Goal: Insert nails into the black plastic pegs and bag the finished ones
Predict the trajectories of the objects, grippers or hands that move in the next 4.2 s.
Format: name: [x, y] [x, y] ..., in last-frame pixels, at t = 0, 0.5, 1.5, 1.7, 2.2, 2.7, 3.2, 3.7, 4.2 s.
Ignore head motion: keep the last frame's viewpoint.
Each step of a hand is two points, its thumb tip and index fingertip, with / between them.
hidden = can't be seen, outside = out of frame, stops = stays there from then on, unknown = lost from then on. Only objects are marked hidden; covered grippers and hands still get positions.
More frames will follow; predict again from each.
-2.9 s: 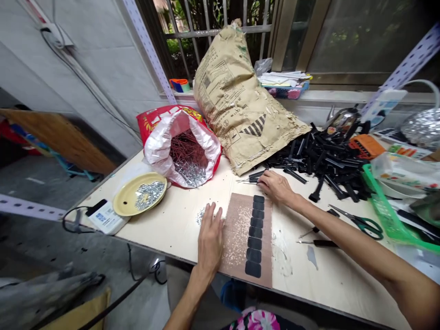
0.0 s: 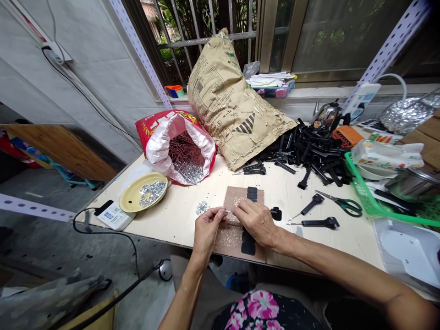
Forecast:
black plastic peg with nail: [274, 214] [275, 219] [281, 214] [280, 221] [282, 229] [283, 238] [288, 215] [286, 220] [287, 224]
small metal washer: [225, 211] [227, 213] [237, 208] [237, 208] [239, 212] [242, 211] stops
left hand: [226, 210]/[225, 209] [227, 210]/[227, 210] [236, 207]/[236, 208] [236, 208]/[236, 209] [239, 211]/[239, 213] [243, 209]/[242, 213] [244, 209]/[243, 210] stops
right hand: [236, 213]/[237, 215] [236, 214]/[237, 215] [245, 210]/[242, 211] [244, 212]/[241, 213] [245, 214]/[247, 219] [246, 212]/[249, 220] [250, 213]/[248, 217] [249, 212]/[249, 213] [250, 212]/[248, 213]

